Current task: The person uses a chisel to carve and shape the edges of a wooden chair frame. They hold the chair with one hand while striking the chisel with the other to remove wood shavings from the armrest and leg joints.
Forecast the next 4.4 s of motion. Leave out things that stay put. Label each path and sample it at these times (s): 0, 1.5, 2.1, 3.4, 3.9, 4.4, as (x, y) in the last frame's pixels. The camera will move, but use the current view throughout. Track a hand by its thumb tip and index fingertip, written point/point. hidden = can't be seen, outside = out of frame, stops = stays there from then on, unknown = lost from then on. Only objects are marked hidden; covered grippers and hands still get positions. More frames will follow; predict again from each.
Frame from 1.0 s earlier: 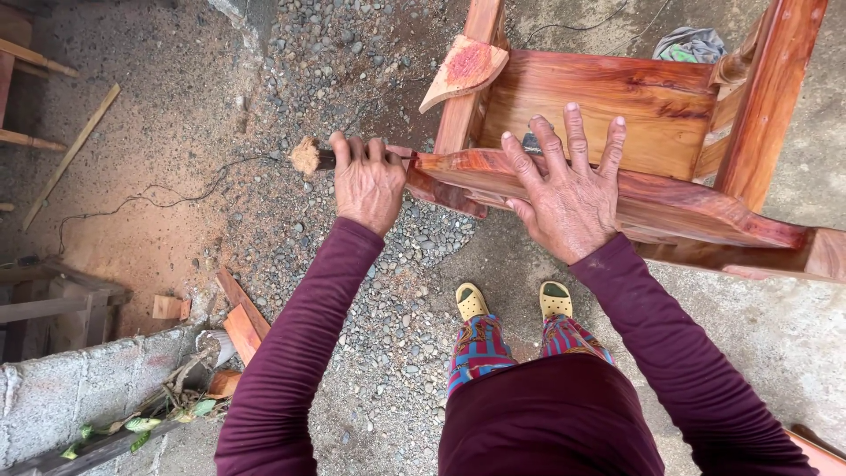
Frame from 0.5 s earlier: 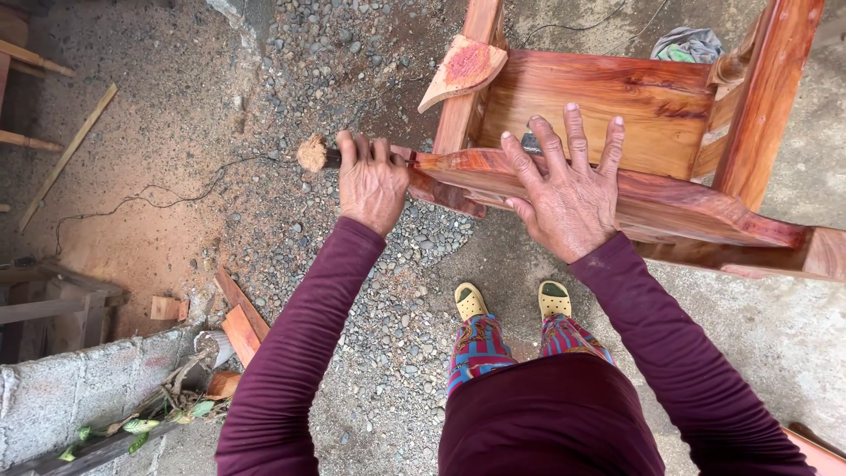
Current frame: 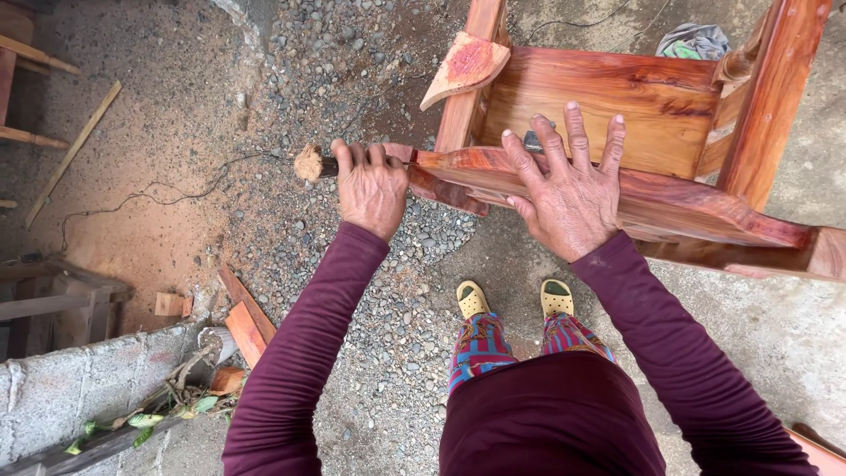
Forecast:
metal chisel with a worn wooden handle: (332, 165) (383, 78) (410, 243) (449, 317) (443, 308) (436, 306)
left hand: (382, 174)/(377, 167) (411, 127)/(415, 121) (390, 255)/(403, 246) (442, 323)/(452, 322) (433, 321)/(441, 314) (439, 318)/(444, 315)
right hand: (514, 205)/(508, 136) (567, 412)/(599, 402) (536, 391)/(565, 379) (528, 407)/(551, 385) (532, 405)/(559, 382) (524, 379)/(550, 355)

